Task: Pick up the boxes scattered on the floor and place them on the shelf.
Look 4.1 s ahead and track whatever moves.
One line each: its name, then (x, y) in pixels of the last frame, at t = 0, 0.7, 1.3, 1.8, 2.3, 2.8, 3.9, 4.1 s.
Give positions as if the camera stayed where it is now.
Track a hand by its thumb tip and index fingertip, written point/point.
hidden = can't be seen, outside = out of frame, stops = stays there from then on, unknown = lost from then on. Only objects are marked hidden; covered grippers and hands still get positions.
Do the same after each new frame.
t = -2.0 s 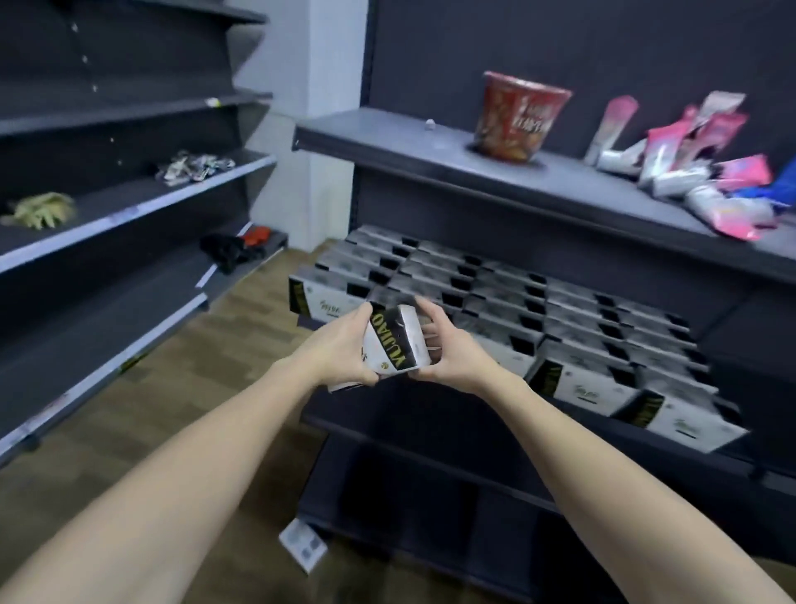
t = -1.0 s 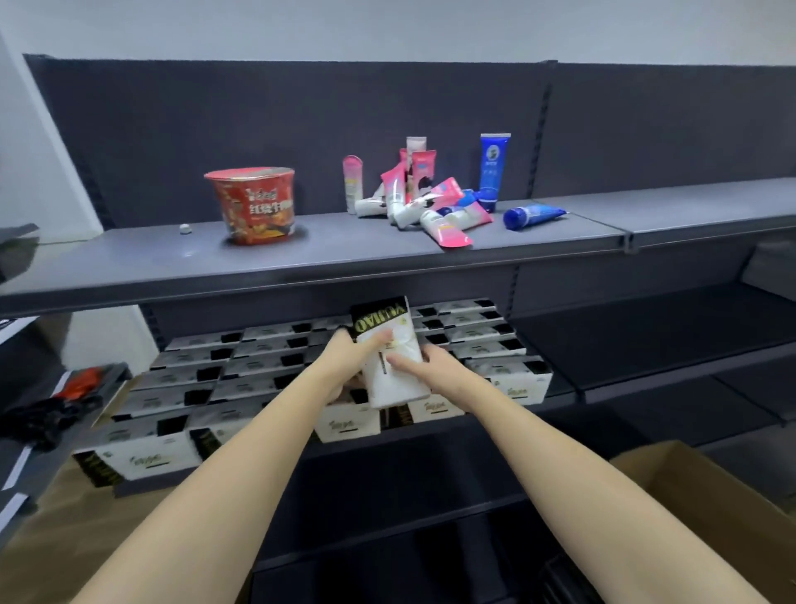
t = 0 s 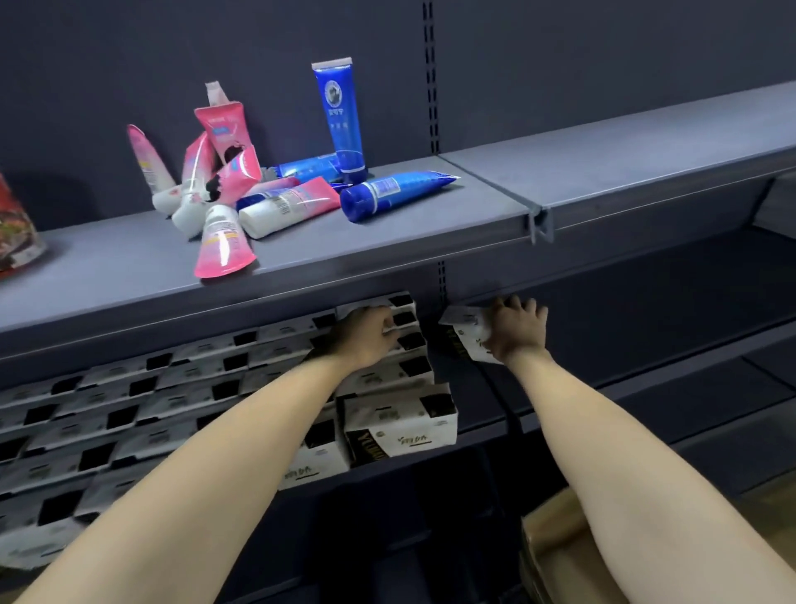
white and black tissue box: (475, 334) (449, 308) (453, 304) (451, 297) stops
left hand: (398, 327)/(389, 329) (403, 326)/(396, 326) (398, 333)/(395, 327) (304, 381)/(308, 374) (17, 601)/(25, 600) outside outside outside
right hand: (488, 338)/(498, 304) (456, 316)/(452, 293) (442, 330)/(434, 311) (343, 377)/(342, 360) outside/(77, 591) outside outside outside

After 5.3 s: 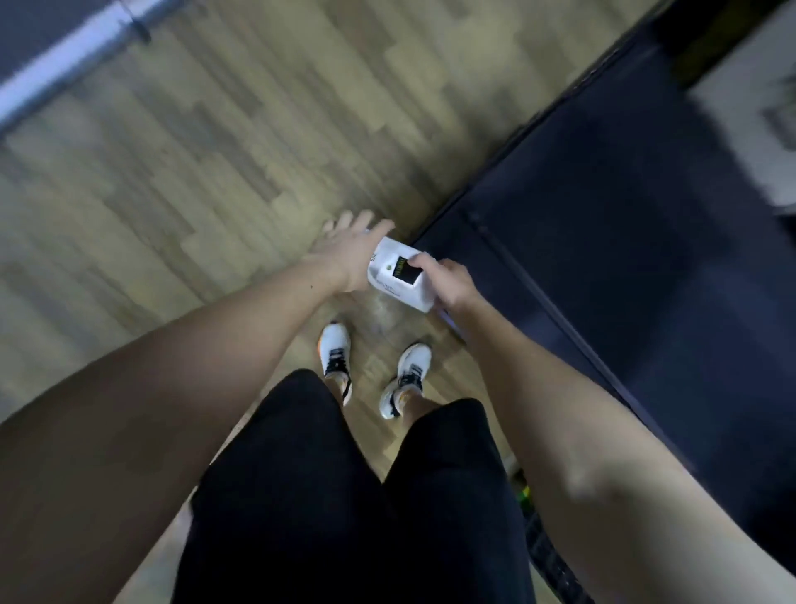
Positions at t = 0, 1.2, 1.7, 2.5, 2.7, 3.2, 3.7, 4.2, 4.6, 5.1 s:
white and black tissue box: (402, 274) outside outside outside outside outside outside stops
left hand: (363, 283)/(387, 228) outside outside outside outside outside outside outside outside outside
right hand: (410, 259)/(418, 274) outside outside outside outside outside outside outside outside outside

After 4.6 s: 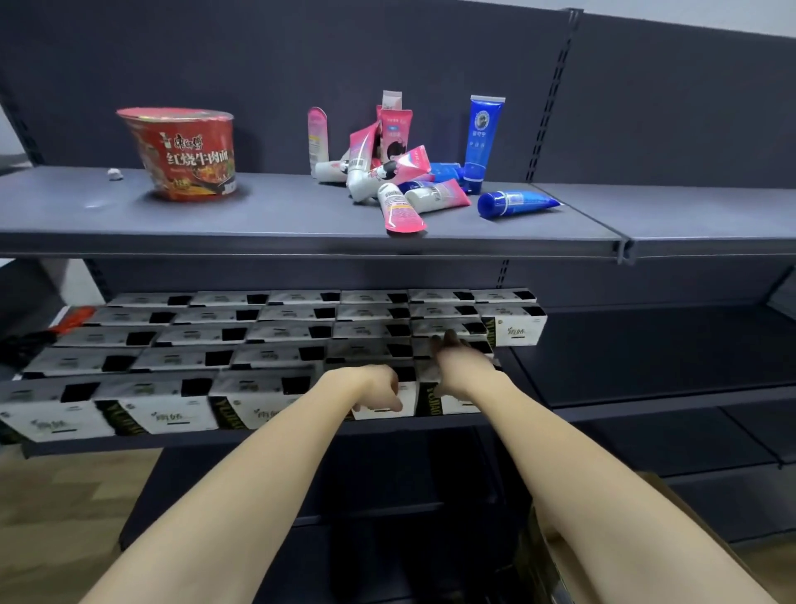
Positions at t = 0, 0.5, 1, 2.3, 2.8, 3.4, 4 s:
white and black tissue box: (52, 411) (52, 411) (52, 411) (52, 411) (52, 411) (48, 411) (71, 410)
left hand: (399, 406)/(387, 401) (387, 394)/(379, 387) (284, 440)/(272, 436) (223, 426)/(230, 418) (126, 452)/(185, 411) (74, 423)/(84, 373) (78, 449)/(102, 379)
right hand: (445, 390)/(434, 340) (417, 391)/(408, 360) (337, 419)/(342, 394) (274, 391)/(277, 378) (221, 401)/(227, 374) (160, 403)/(166, 374) (155, 408)/(157, 381)

